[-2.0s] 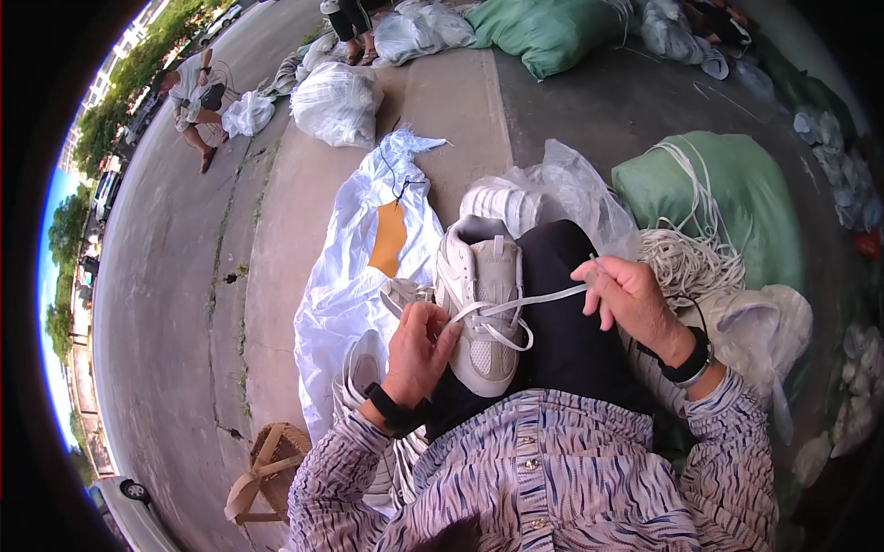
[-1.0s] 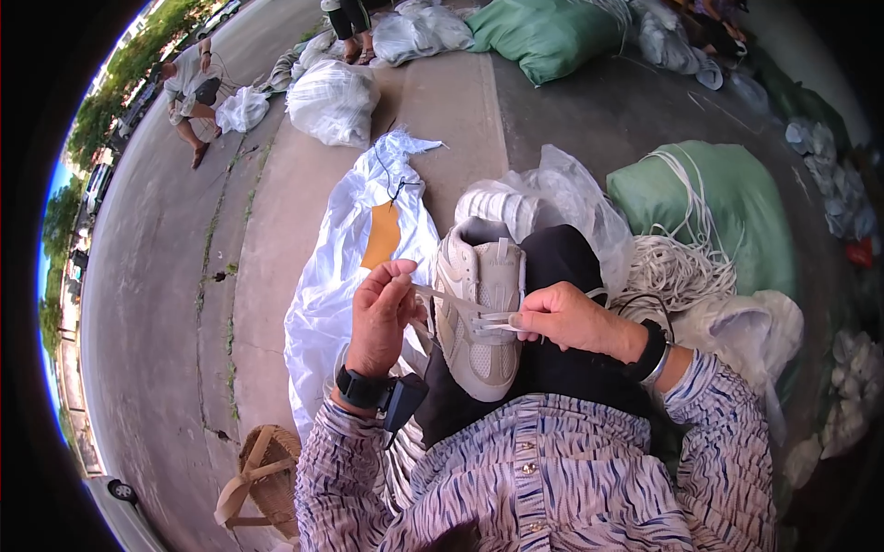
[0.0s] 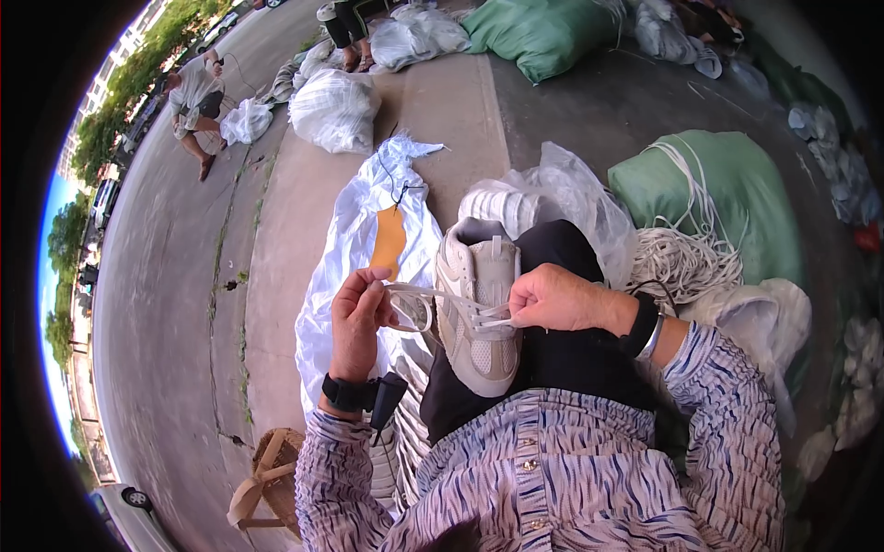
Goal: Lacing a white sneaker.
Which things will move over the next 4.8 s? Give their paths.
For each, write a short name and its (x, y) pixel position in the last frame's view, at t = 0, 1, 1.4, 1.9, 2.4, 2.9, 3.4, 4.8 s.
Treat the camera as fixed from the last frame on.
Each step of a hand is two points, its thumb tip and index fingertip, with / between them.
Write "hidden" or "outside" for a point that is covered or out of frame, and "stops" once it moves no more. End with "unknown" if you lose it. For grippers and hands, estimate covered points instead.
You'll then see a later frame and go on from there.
white shoelace: (481, 313) (490, 311) (487, 317) (491, 317) (485, 318) (492, 319) (486, 321) (529, 326)
left hand: (376, 281)/(387, 274) (415, 304)/(407, 270) (452, 323)/(453, 329) (453, 315)/(459, 329) (455, 308)/(460, 324) (465, 301)/(461, 294) (464, 313)/(469, 297) (520, 292)/(535, 294)
right hand: (518, 316)/(523, 314) (640, 274)/(627, 245) (533, 287)/(520, 278) (524, 306)/(535, 305) (530, 308)/(528, 307) (522, 307)/(522, 303) (528, 306)/(532, 304) (519, 260)/(512, 282)

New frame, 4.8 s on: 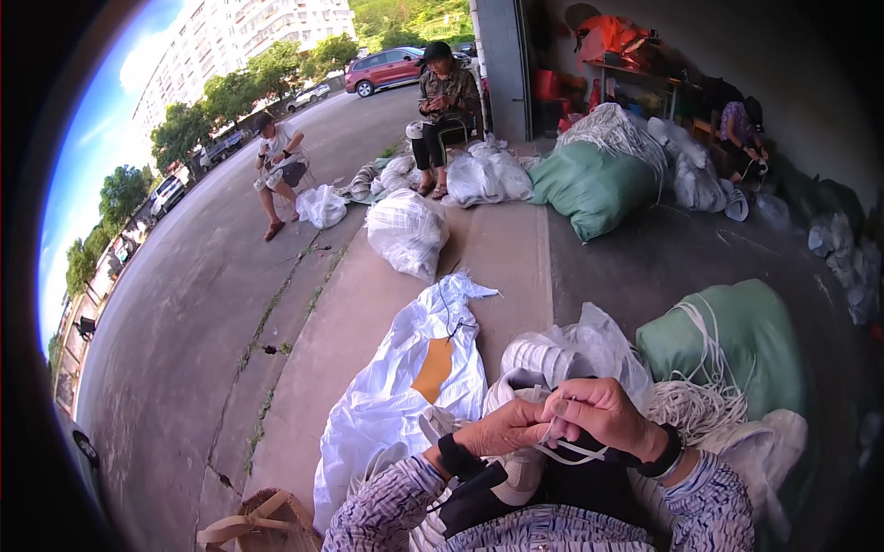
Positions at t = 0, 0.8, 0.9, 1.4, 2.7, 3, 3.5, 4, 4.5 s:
white shoelace: (555, 448) (537, 433) (538, 433) (527, 434) (525, 435) (522, 433) (522, 438) (530, 442) (521, 438)
left hand: (552, 425)/(562, 429) (494, 438)/(505, 426) (506, 446)/(517, 432) (506, 435)/(497, 427) (418, 378)/(411, 378) (370, 379)/(362, 381) (434, 419)/(434, 416) (510, 438)/(519, 429) (478, 413)/(482, 424)
right hand: (556, 403)/(549, 417) (623, 392)/(613, 398) (583, 411)/(575, 416) (619, 405)/(617, 410) (575, 457)/(569, 451) (564, 427)/(561, 424) (604, 408)/(599, 403) (559, 444)/(565, 443) (559, 431)/(556, 430)

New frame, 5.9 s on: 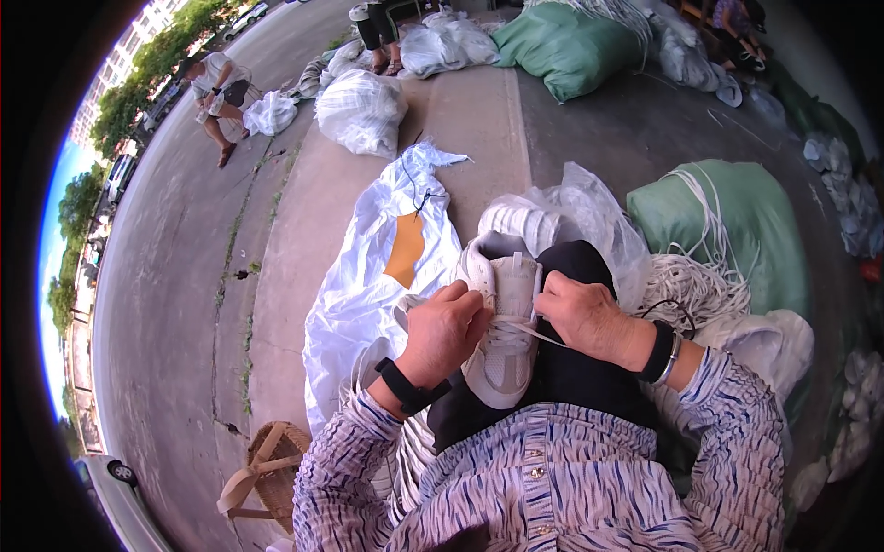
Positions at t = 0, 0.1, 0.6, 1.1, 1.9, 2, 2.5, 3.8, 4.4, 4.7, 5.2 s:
white shoelace: (511, 330) (506, 328) (504, 330) (507, 337) (520, 330) (521, 329) (525, 331) (542, 333) (550, 334) (548, 337) (538, 330)
left hand: (484, 315)/(475, 318) (483, 316)/(474, 311) (485, 321)/(483, 307) (492, 315)/(494, 311) (493, 300)/(491, 297) (496, 298)/(494, 296) (503, 302)/(508, 298) (522, 316)/(523, 304) (527, 313)/(529, 302) (535, 318)/(539, 303) (533, 306)/(534, 286)
right hand: (551, 313)/(550, 310) (549, 316)/(546, 310) (540, 310)/(540, 307) (537, 318)/(536, 309) (563, 281)/(550, 277) (566, 276)/(550, 273) (556, 278)/(539, 279) (540, 283)/(536, 286) (543, 279)/(539, 282) (533, 281)/(533, 285) (538, 294)/(537, 292)

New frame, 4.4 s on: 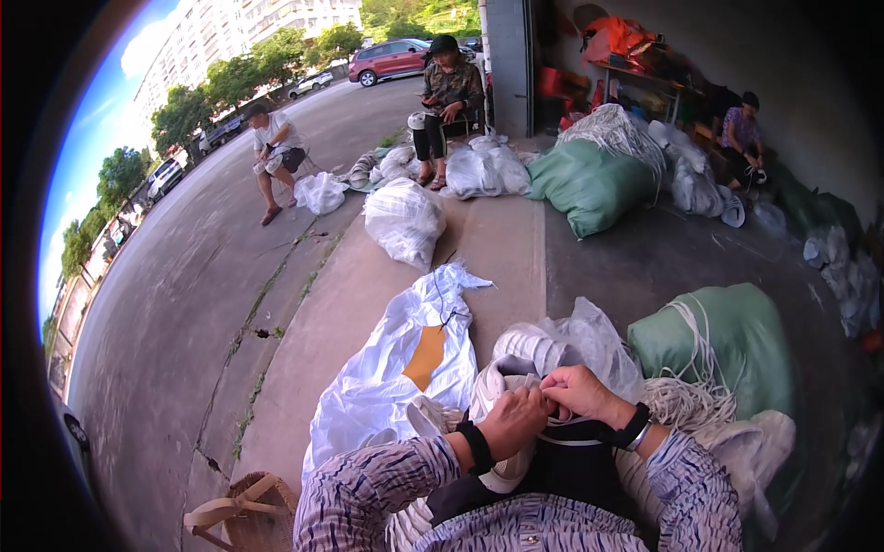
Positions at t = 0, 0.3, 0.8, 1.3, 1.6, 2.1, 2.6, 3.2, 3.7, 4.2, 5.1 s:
white shoelace: (547, 435) (544, 437) (537, 428) (517, 430) (516, 430) (533, 430) (517, 423) stops
left hand: (530, 416)/(532, 408) (536, 420)/(541, 409) (536, 408)/(539, 392) (504, 407)/(500, 406) (505, 406)/(500, 405) (509, 419)/(511, 412) (505, 405)/(501, 415) (337, 340)/(347, 334) (499, 443)/(498, 418) (478, 400)/(473, 397) (480, 422)/(470, 419)
right hand: (545, 391)/(542, 394) (538, 392)/(537, 396) (541, 402)/(540, 401) (534, 409)/(538, 405) (538, 409)/(544, 404) (530, 404)/(530, 417) (543, 419)/(555, 419) (651, 371)/(647, 389) (700, 357)/(690, 350) (553, 434)/(544, 420) (564, 432)/(562, 417)

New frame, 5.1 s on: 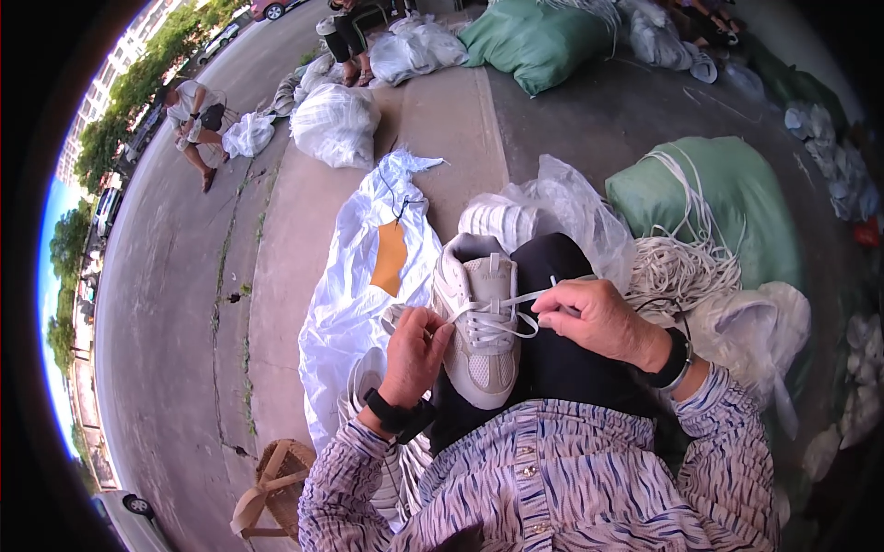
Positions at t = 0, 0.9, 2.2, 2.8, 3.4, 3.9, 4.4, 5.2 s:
white shoelace: (489, 315) (486, 308) (479, 322) (483, 320) (481, 321) (479, 320) (483, 323) (477, 329)
left hand: (449, 328)/(437, 327) (362, 260)/(368, 247) (444, 317)/(444, 328) (436, 311)/(445, 322) (447, 319)/(452, 333) (445, 312)/(447, 329) (458, 321)/(448, 321) (444, 314)/(454, 296)
right hand: (550, 326)/(544, 305) (529, 335)/(523, 322) (531, 288)/(529, 288) (519, 299)/(525, 304) (514, 304)/(520, 307) (522, 303)/(517, 306) (517, 309)/(516, 305) (517, 301)/(510, 299)

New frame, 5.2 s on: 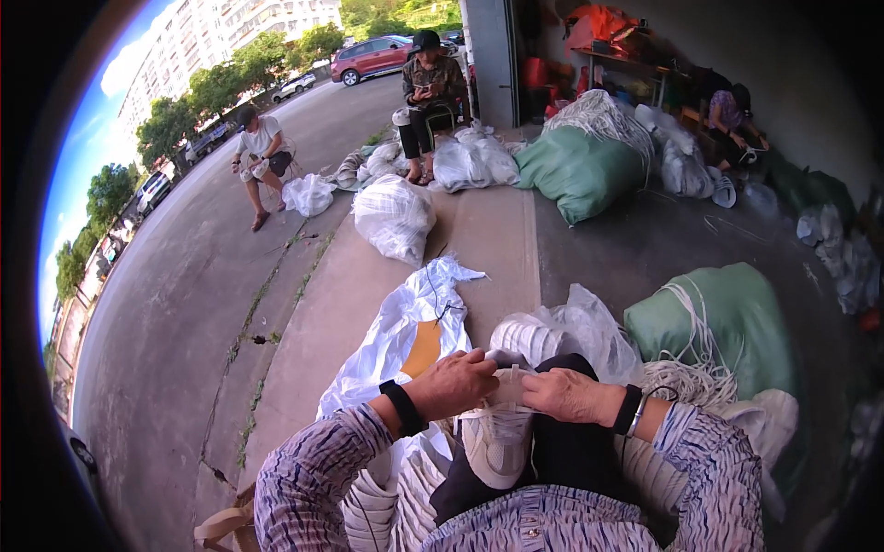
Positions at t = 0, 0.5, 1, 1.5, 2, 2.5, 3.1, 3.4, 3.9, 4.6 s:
white shoelace: (506, 418) (518, 417) (539, 419) (560, 385) (518, 409) (511, 416) (519, 403) (517, 406) (540, 392) (510, 405)
left hand: (481, 402)/(492, 389) (501, 404)/(515, 396) (521, 417)/(526, 411) (531, 404)/(540, 397) (484, 401)/(489, 389) (491, 406)/(486, 397) (498, 409)/(493, 401) (495, 390)/(497, 383) (542, 370)/(551, 381) (300, 356)/(297, 345)
right hand: (541, 401)/(536, 399) (530, 389)/(533, 386) (542, 391)/(545, 384) (761, 219)/(743, 203) (563, 366)/(558, 364) (519, 370)/(521, 364) (614, 354)/(612, 371) (770, 282)/(771, 282) (795, 262)/(794, 272) (709, 342)/(703, 356)

